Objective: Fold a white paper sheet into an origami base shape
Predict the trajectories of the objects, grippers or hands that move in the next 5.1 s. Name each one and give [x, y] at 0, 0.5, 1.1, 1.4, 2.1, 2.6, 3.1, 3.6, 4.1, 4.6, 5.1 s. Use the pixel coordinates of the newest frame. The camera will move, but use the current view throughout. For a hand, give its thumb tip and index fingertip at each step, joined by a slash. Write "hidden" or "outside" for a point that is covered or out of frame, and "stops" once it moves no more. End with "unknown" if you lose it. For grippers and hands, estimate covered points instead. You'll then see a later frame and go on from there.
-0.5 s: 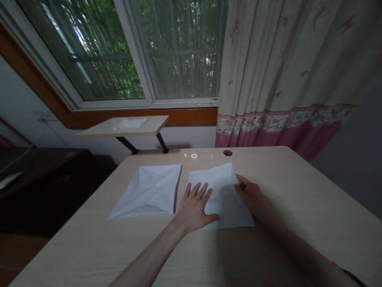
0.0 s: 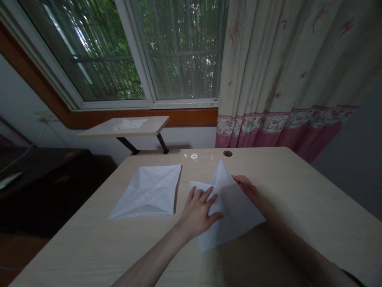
white paper sheet: [226, 207] [222, 208] [218, 212] [215, 213] [212, 216] [212, 215] [216, 206] [221, 200] [221, 198] [218, 197] [217, 195]
left hand: [223, 216]/[219, 196] [221, 212]/[217, 188] [211, 195]/[208, 181] [197, 186]/[196, 174] [195, 186]/[196, 175] [204, 194]/[207, 183] [208, 197]/[207, 183] [215, 202]/[213, 189] [217, 213]/[218, 197] [216, 211]/[216, 208] [211, 207]/[215, 207]

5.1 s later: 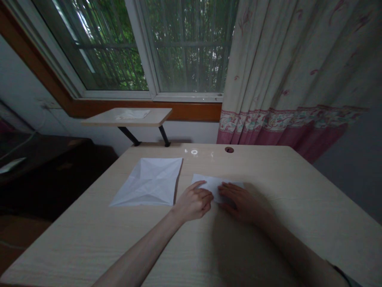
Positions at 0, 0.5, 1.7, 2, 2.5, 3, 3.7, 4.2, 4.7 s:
white paper sheet: [217, 190] [217, 186] [221, 196] [221, 196] [221, 195] [221, 194] [224, 193] stops
left hand: [210, 200]/[214, 201] [209, 194]/[215, 191] [208, 195]/[214, 186] [208, 195]/[214, 185] [208, 195]/[214, 185] [208, 195]/[213, 186] [206, 196]/[210, 194] [206, 195]/[210, 193] [208, 193]/[212, 189]
right hand: [223, 204]/[218, 192] [232, 195]/[221, 189] [237, 193]/[228, 182] [238, 195]/[229, 186] [235, 192]/[230, 185] [238, 191]/[232, 193] [244, 190]/[237, 182] [262, 183]/[239, 182] [260, 186]/[236, 181]

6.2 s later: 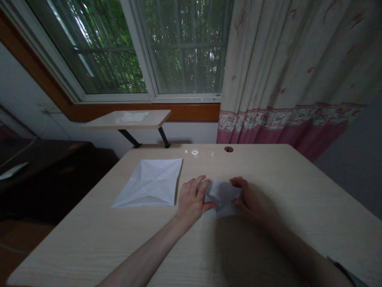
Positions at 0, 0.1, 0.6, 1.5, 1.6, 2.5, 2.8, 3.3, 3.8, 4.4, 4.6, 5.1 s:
white paper sheet: [222, 197] [221, 197] [219, 197] [220, 180] [221, 178] [219, 182] stops
left hand: [218, 203]/[209, 181] [215, 200]/[208, 180] [204, 188]/[202, 176] [196, 188]/[200, 175] [197, 186]/[196, 173] [191, 179]/[197, 178] [197, 180]/[198, 178] [204, 196]/[202, 169] [208, 199]/[203, 166] [210, 191]/[198, 166] [206, 187]/[198, 169] [207, 185]/[204, 172]
right hand: [233, 198]/[231, 183] [230, 201]/[229, 184] [240, 200]/[233, 189] [240, 179]/[247, 168] [241, 177]/[247, 167] [245, 175]/[243, 180] [241, 178]/[238, 177] [231, 189]/[234, 169] [232, 187]/[237, 166] [234, 188]/[237, 167] [235, 189]/[238, 168] [232, 189]/[232, 174]

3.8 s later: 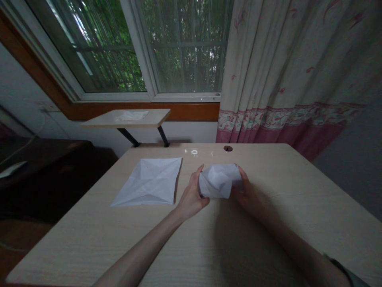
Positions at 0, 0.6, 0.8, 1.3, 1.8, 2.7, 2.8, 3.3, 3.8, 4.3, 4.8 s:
white paper sheet: [219, 181] [218, 179] [217, 180] [217, 182] [218, 189] [220, 192] [220, 192] [221, 184] stops
left hand: [207, 198]/[202, 165] [209, 190]/[197, 165] [205, 186]/[197, 168] [206, 184]/[203, 171] [211, 187]/[213, 184] [221, 216]/[216, 179] [217, 214]/[216, 180] [210, 198]/[217, 181] [206, 194]/[217, 189] [207, 187]/[201, 175] [204, 184]/[202, 177]
right hand: [231, 186]/[236, 166] [232, 187]/[236, 166] [234, 187]/[236, 167] [231, 188]/[231, 173] [228, 193]/[223, 183] [225, 194]/[222, 183] [225, 195]/[222, 184] [229, 190]/[226, 183] [230, 188]/[226, 180] [239, 186]/[234, 181] [231, 189]/[231, 183]

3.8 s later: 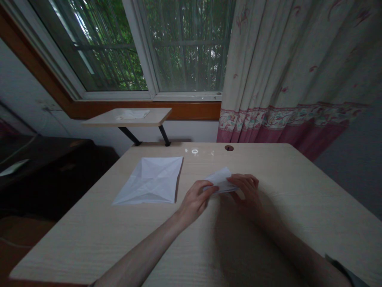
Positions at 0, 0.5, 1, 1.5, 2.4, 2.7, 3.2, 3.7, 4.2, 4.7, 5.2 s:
white paper sheet: [221, 182] [224, 182] [223, 182] [220, 183] [222, 188] [224, 190] [225, 193] [225, 193] [225, 197] [224, 194] [222, 192]
left hand: [207, 194]/[219, 189] [208, 186]/[203, 174] [205, 183]/[203, 176] [206, 185]/[204, 175] [221, 207]/[216, 179] [219, 202]/[219, 190] [218, 201]/[218, 196] [213, 196]/[216, 193] [204, 180]/[205, 180] [199, 176]/[202, 177] [198, 176]/[201, 177]
right hand: [231, 187]/[227, 180] [240, 186]/[235, 181] [232, 189]/[233, 182] [231, 187]/[230, 180] [234, 181]/[233, 177] [234, 181]/[233, 177] [236, 179]/[232, 178] [236, 179]/[231, 179] [246, 184]/[243, 176] [237, 193]/[231, 191] [231, 191]/[222, 194]

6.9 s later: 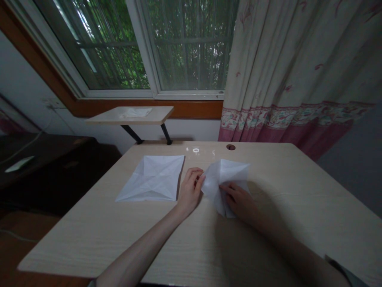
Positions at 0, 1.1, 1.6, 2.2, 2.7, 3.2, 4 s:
white paper sheet: [224, 185] [227, 185] [228, 189] [225, 193] [220, 197] [220, 197] [224, 194]
right hand: [229, 195]/[218, 190] [231, 196]/[220, 188] [235, 188]/[227, 179] [242, 179]/[241, 170] [247, 178]/[239, 172] [237, 194]/[225, 191] [230, 204]/[217, 193]

